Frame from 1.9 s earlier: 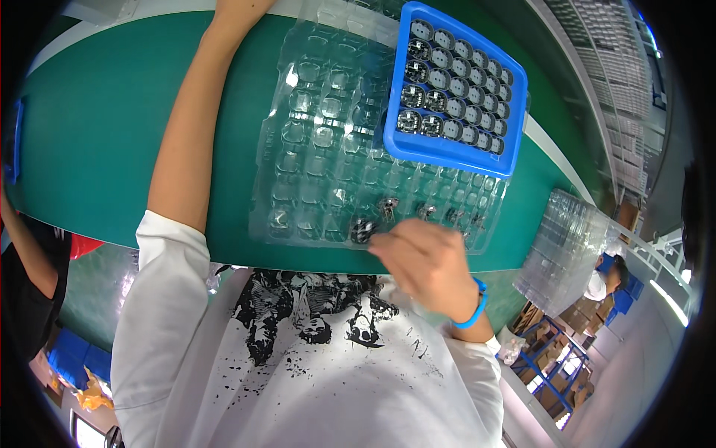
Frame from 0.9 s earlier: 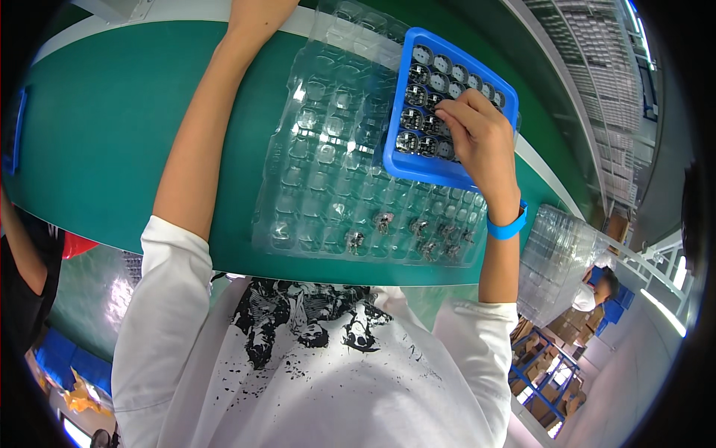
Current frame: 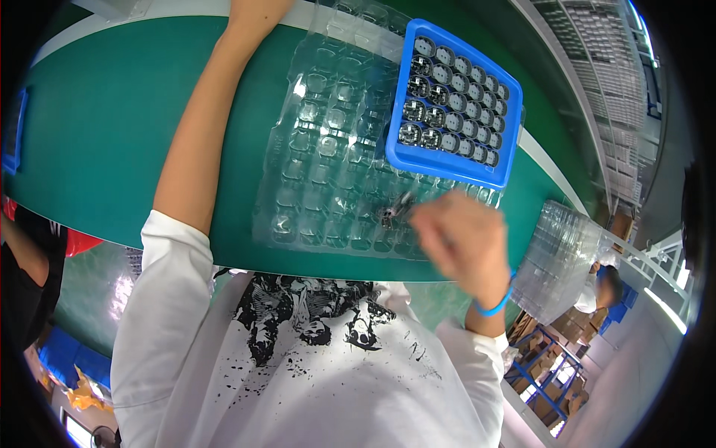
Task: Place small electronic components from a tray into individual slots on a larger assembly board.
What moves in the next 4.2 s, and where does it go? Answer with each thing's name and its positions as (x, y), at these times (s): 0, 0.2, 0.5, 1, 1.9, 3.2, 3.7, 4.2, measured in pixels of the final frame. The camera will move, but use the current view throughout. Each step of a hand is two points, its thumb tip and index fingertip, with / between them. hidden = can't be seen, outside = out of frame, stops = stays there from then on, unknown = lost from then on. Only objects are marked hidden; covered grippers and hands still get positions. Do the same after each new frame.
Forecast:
small round black circuit component: (399, 207) (468, 88) (447, 76) stops
small round black circuit component: (387, 218) (387, 218) (387, 218) (387, 218) (387, 218) (436, 45) (431, 44) (425, 46)
right hand: (421, 221)/(423, 214) (481, 104)/(481, 95) (462, 88)/(463, 80) (463, 87)/(464, 81) (478, 114)/(484, 95) (452, 62)/(453, 58) (442, 63)/(444, 57) (453, 57)/(454, 51)

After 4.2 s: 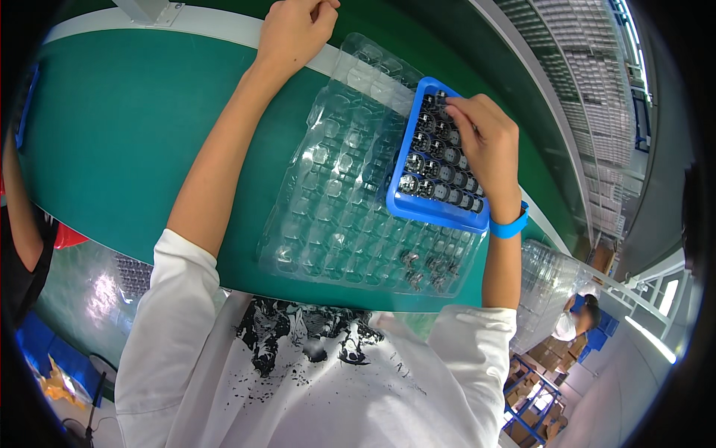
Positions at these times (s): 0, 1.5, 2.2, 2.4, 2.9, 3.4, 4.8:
small round black circuit component: (408, 258) (408, 258) (418, 264) (473, 181) (461, 116) (460, 116) (458, 121)
right hand: (450, 110)/(451, 105) (479, 151)/(483, 145) (424, 277)/(426, 276) (478, 195)/(479, 190) (469, 127)/(471, 122) (465, 127)/(466, 122) (487, 132)/(488, 128)

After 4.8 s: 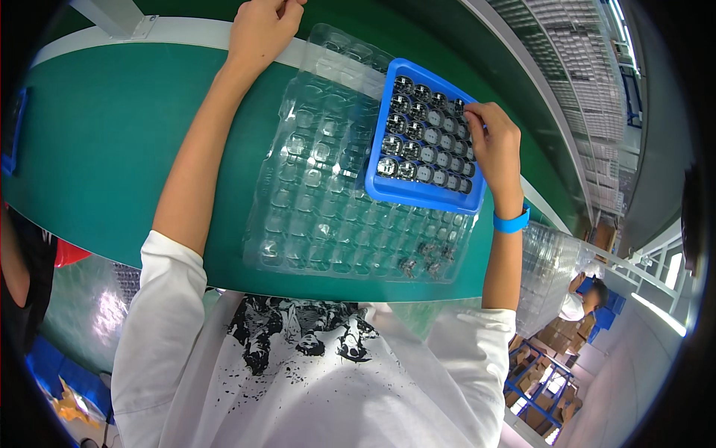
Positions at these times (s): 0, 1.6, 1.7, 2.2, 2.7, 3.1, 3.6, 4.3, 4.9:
small round black circuit component: (407, 264) (408, 268) (408, 268) (450, 197) (437, 119) stops
right hand: (470, 112)/(470, 107) (407, 285)/(410, 279) (408, 286)/(411, 281) (458, 212)/(457, 207) (446, 132)/(446, 125) (444, 129)/(445, 123) (443, 129)/(443, 121) (457, 133)/(456, 127) (454, 136)/(454, 132)

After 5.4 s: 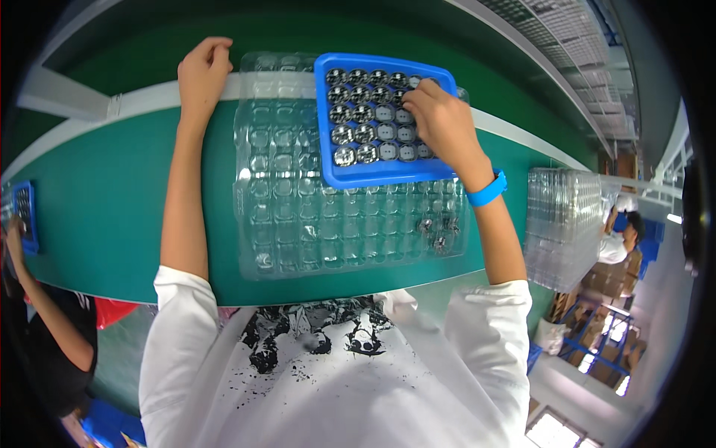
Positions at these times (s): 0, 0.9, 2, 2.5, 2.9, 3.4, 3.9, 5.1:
small round black circuit component: (451, 224) (456, 224) (416, 79) (421, 78) (424, 77) stops
left hand: (221, 46)/(228, 42) (205, 51)/(215, 46) (215, 51)/(224, 48) stops
right hand: (410, 105)/(410, 99) (461, 235)/(461, 231) (425, 90)/(422, 88) (422, 90)/(422, 81) (426, 87)/(425, 83) (443, 92)/(443, 88) (442, 92)/(441, 88) (457, 135)/(461, 124)

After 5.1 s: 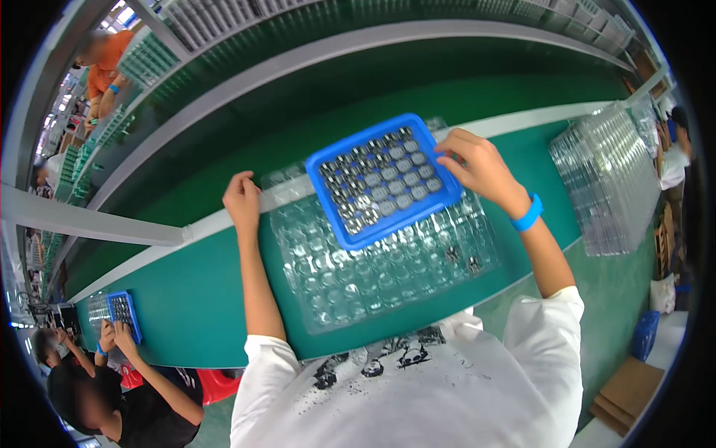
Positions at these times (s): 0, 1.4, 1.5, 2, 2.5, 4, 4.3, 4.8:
small round black circuit component: (453, 253) (457, 221) (431, 172) (389, 139) stops
left hand: (245, 177)/(250, 172) (256, 178)/(258, 173) (259, 180)/(261, 175) stops
right hand: (444, 163)/(441, 151) (465, 230)/(463, 226) (447, 179)/(443, 175) (403, 138)/(399, 136) (406, 138)/(403, 138) (422, 133)/(419, 133) (406, 137)/(402, 130) (405, 138)/(400, 136)

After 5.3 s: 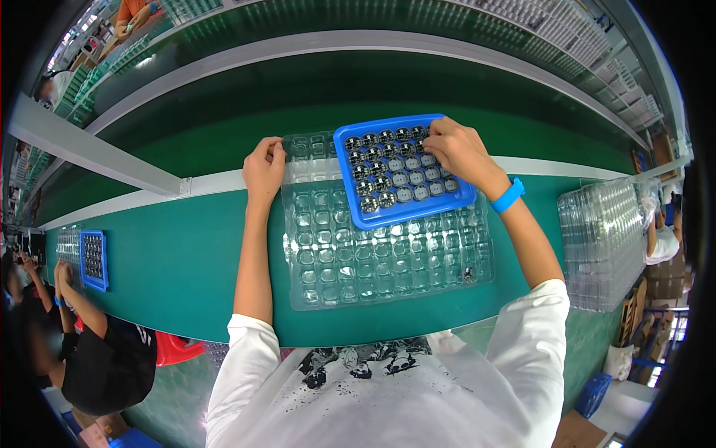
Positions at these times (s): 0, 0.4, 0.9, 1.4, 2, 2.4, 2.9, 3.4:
small round black circuit component: (469, 273) (469, 273) (467, 274) (466, 218) (396, 164) (396, 163) (402, 164) (392, 161)
right hand: (431, 150)/(429, 145) (457, 181)/(457, 173) (472, 286)/(471, 280) (475, 225)/(477, 221) (406, 168)/(405, 163) (412, 171)/(410, 167) (412, 173)/(409, 165) (472, 291)/(472, 282)

